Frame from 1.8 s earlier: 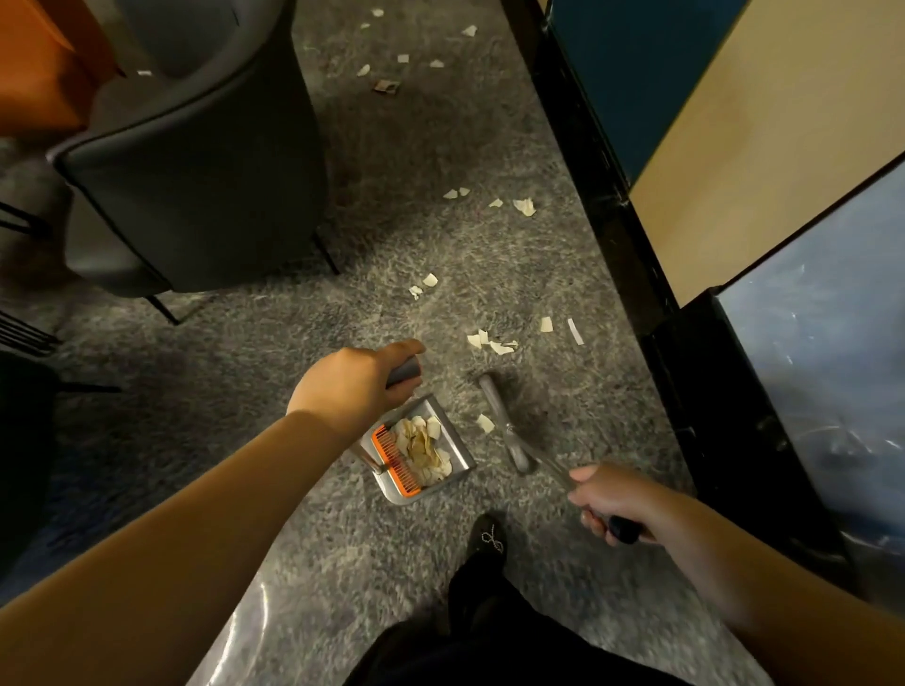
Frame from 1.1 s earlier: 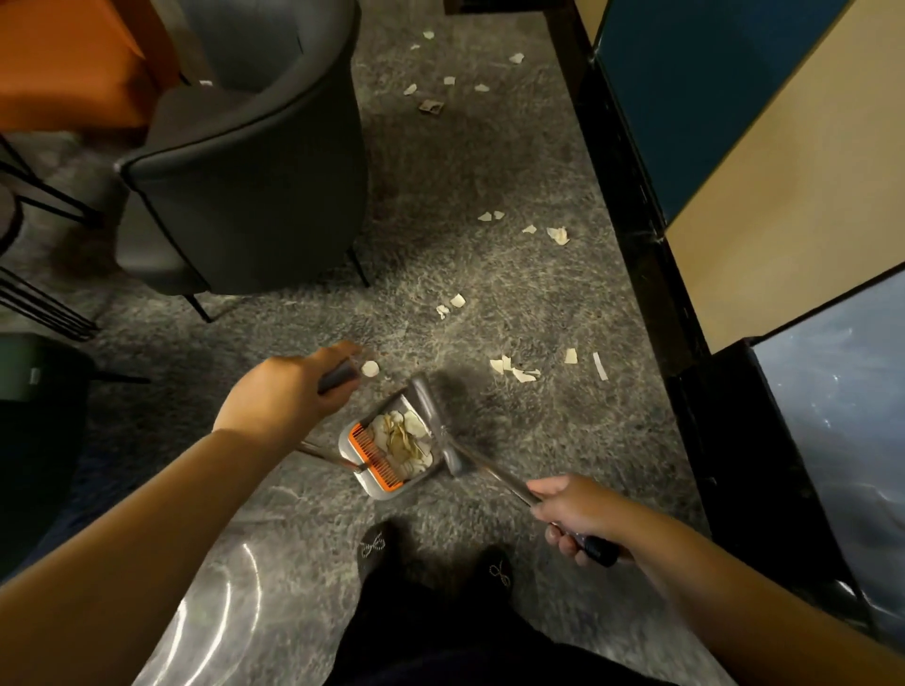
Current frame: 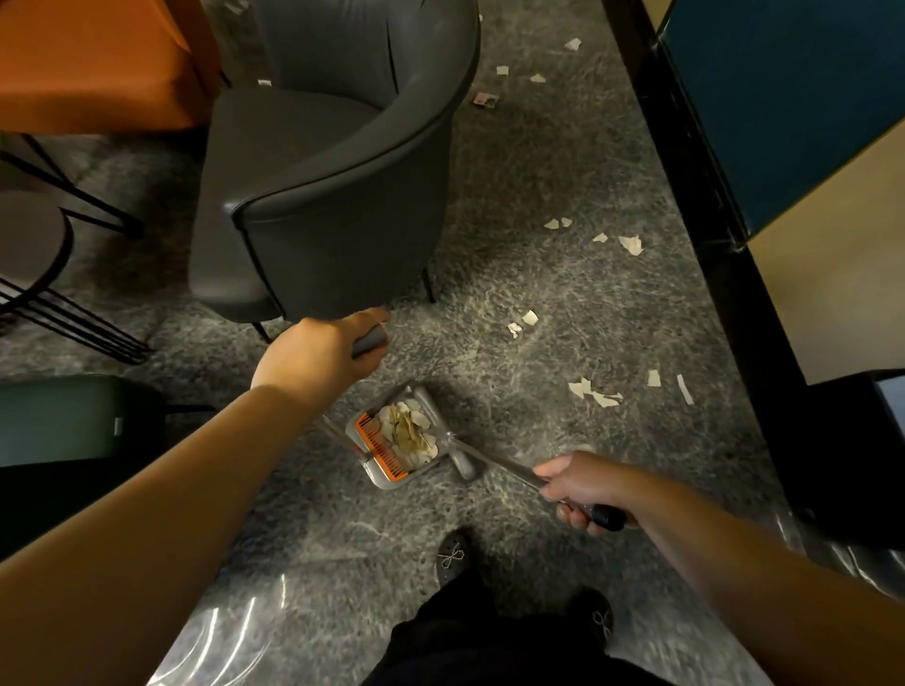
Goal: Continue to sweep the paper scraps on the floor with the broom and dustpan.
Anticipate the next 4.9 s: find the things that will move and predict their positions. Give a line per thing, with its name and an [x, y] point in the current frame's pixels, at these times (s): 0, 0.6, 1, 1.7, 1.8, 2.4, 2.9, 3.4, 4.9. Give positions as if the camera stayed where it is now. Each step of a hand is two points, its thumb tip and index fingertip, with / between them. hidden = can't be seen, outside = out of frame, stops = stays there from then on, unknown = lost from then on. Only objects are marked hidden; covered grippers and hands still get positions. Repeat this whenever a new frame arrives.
gray broom with metal handle: [472, 450] [576, 427] [720, 396] [771, 369] [745, 366] [712, 341] [838, 319] [901, 332] [729, 283]
gray dustpan with orange comb: [397, 437] [497, 397] [640, 360] [715, 315] [711, 311] [682, 294] [770, 270] [827, 256] [686, 242]
round white scrap: [413, 406] [459, 379] hidden hidden hidden hidden hidden hidden hidden
bunch of torn paper scraps: [593, 392] [593, 392] [593, 392] [597, 392] [585, 388] [565, 369] [617, 357] [631, 359] hidden
white paper strip: [684, 389] [684, 389] [684, 389] [684, 389] [684, 389] [684, 389] [684, 389] [684, 389] [684, 250]
left hand: [377, 347]/[381, 315] [478, 325]/[488, 287] [642, 298]/[654, 267] [724, 247]/[737, 218] [718, 244]/[733, 214] [684, 245]/[702, 218] [779, 228]/[800, 203] [846, 209]/[861, 188] [673, 185]/[685, 149]
right hand: [545, 489]/[534, 463] [654, 485]/[634, 461] [798, 456]/[780, 438] [827, 420]/[809, 420] [804, 417]/[787, 411] [777, 403]/[751, 397] [899, 385]/[870, 381] outside [789, 331]/[776, 322]

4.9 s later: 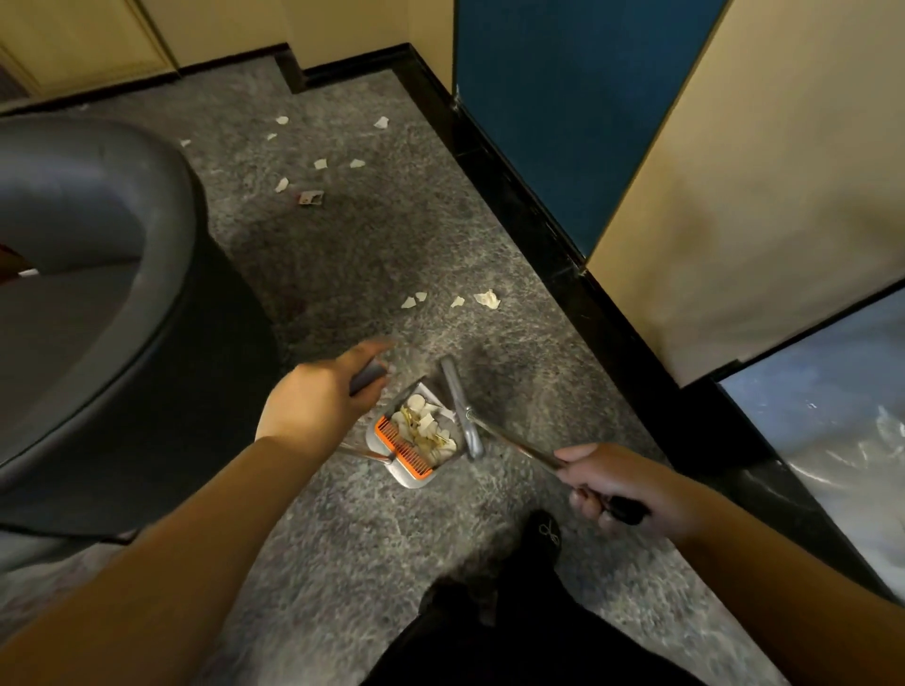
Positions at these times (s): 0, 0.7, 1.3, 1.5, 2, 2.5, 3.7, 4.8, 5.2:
gray broom with metal handle: [495, 431] [427, 382] [363, 403] [351, 394] [376, 308] [426, 210] [432, 190] [390, 186] [390, 189]
gray dustpan with orange comb: [416, 436] [294, 427] [274, 388] [263, 382] [278, 288] [329, 191] [332, 151] [316, 148] [324, 168]
white paper strip: [443, 410] [363, 445] hidden hidden hidden hidden hidden hidden hidden
pair of small paper scraps: [405, 419] [405, 419] [336, 446] [330, 441] hidden hidden hidden hidden hidden
crumpled white paper scrap: [486, 298] [486, 298] [486, 298] [486, 298] [486, 298] [486, 298] [444, 298] [365, 299] hidden
left hand: [383, 380]/[383, 339] [255, 369]/[254, 334] [260, 329]/[260, 298] [243, 323]/[243, 294] [253, 252]/[250, 222] [306, 147]/[305, 122] [331, 103]/[338, 89] [284, 112]/[280, 88] [279, 142]/[261, 121]
right hand: [559, 473]/[546, 464] [479, 399]/[473, 397] [418, 404]/[413, 397] [408, 397]/[399, 396] [427, 324]/[428, 320] [470, 220]/[468, 224] [454, 208]/[451, 219] [426, 194]/[423, 202] [437, 178]/[427, 187]

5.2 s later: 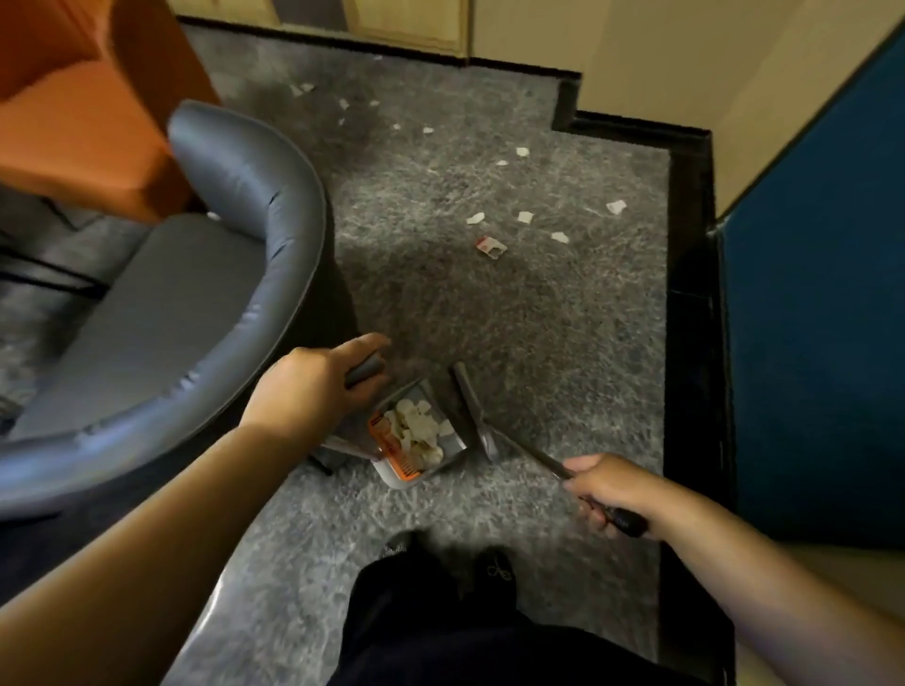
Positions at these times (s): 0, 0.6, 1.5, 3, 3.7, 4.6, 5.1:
gray broom with metal handle: [506, 438] [418, 483] [340, 567] [555, 258] [566, 139] [584, 88] [524, 107]
gray dustpan with orange comb: [412, 434] [302, 574] [213, 632] [501, 220] [480, 93] [480, 47] [465, 48]
left hand: [380, 374]/[382, 329] [233, 515]/[216, 464] [173, 544]/[157, 505] [463, 193]/[455, 163] [456, 62]/[455, 38] [474, 12]/outside [458, 14]/outside
right hand: [569, 483]/[555, 464] [476, 502]/[466, 482] [414, 568]/[400, 552] [612, 281]/[606, 274] [601, 151]/[603, 159] [603, 99]/[603, 114] [546, 120]/[546, 129]

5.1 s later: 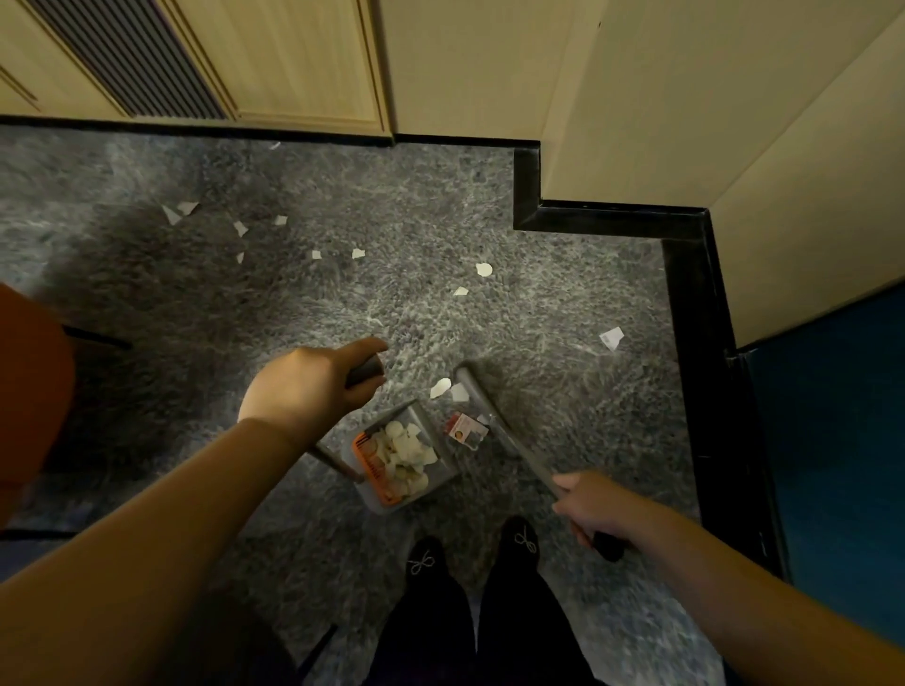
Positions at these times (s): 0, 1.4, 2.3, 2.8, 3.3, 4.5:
gray broom with metal handle: [512, 438] [578, 391] [757, 268] [684, 263] [617, 238] [509, 126]
gray dustpan with orange comb: [400, 457] [503, 366] [665, 228] [652, 212] [576, 180] [404, 139]
small red and white packet: [467, 431] [492, 371] [548, 347] [547, 346] [521, 321] [419, 281]
angular white paper scrap: [611, 338] [611, 338] [611, 338] [639, 225] hidden hidden
left hand: [375, 380]/[379, 337] [454, 325]/[456, 284] [669, 164]/[677, 136] [655, 154]/[662, 128] [559, 136]/[565, 106] [370, 96]/[362, 66]
right hand: [560, 505]/[553, 475] [628, 461]/[613, 443] [795, 314]/[784, 310] [742, 298]/[721, 304] [673, 276]/[653, 286] [569, 158]/[561, 161]

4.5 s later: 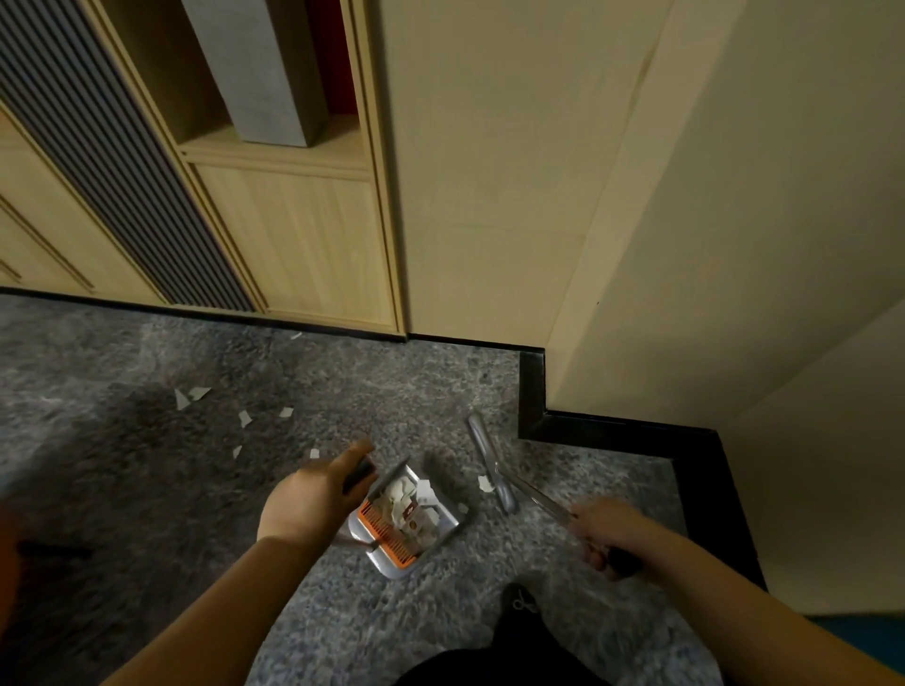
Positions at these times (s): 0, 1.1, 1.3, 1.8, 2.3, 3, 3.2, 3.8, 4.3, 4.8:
gray broom with metal handle: [515, 481] [497, 453] [474, 475] [436, 463] [356, 440] [329, 377] [317, 373] [246, 421] [207, 412] [176, 364]
gray dustpan with orange comb: [403, 518] [437, 454] [422, 464] [377, 469] [273, 478] [211, 423] [207, 412] [163, 421] [116, 425] [46, 413]
small red and white packet: [416, 513] [449, 450] hidden hidden hidden hidden hidden hidden hidden hidden
left hand: [373, 472]/[369, 435] [426, 403]/[421, 379] [415, 414]/[410, 388] [341, 460]/[329, 432] [217, 499]/[199, 473] [158, 398]/[146, 380] [170, 373]/[160, 358] [142, 385]/[133, 364] [49, 418]/[33, 399] outside
right hand: [578, 532]/[569, 536] [551, 473]/[550, 481] [532, 490]/[530, 497] [496, 474]/[485, 483] [410, 448]/[410, 435] [366, 375]/[369, 378] [356, 375]/[356, 387] [295, 414]/[283, 424] [255, 400]/[260, 398] [217, 354]/[228, 352]

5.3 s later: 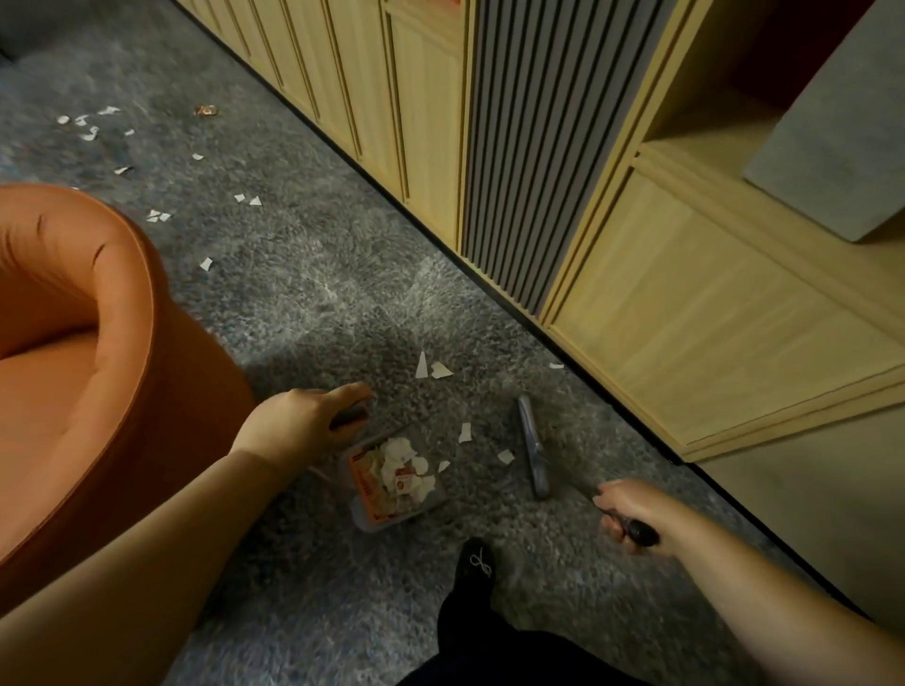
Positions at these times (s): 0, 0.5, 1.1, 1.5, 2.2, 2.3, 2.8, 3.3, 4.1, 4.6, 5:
gray broom with metal handle: [552, 465] [495, 445] [421, 476] [415, 480] [437, 456] [450, 443] [540, 363] [613, 338] [529, 347] [578, 327] [594, 323]
gray dustpan with orange comb: [392, 478] [385, 440] [347, 443] [334, 451] [337, 433] [343, 420] [423, 329] [509, 288] [432, 279] [441, 281] [481, 267]
left hand: [361, 420]/[367, 383] [364, 380]/[369, 346] [341, 387]/[346, 349] [336, 395]/[341, 363] [325, 384]/[328, 350] [327, 373]/[329, 338] [400, 293]/[399, 263] [482, 240]/[481, 215] [406, 248]/[407, 221] [416, 239]/[415, 213] [450, 227]/[451, 199]
right hand: [599, 501]/[592, 501] [536, 492]/[526, 481] [458, 533]/[451, 516] [454, 551]/[436, 527] [475, 525]/[471, 507] [487, 504]/[490, 478] [579, 412]/[576, 394] [654, 382]/[641, 387] [575, 377]/[567, 369] [625, 368]/[609, 366] [640, 355]/[631, 365]

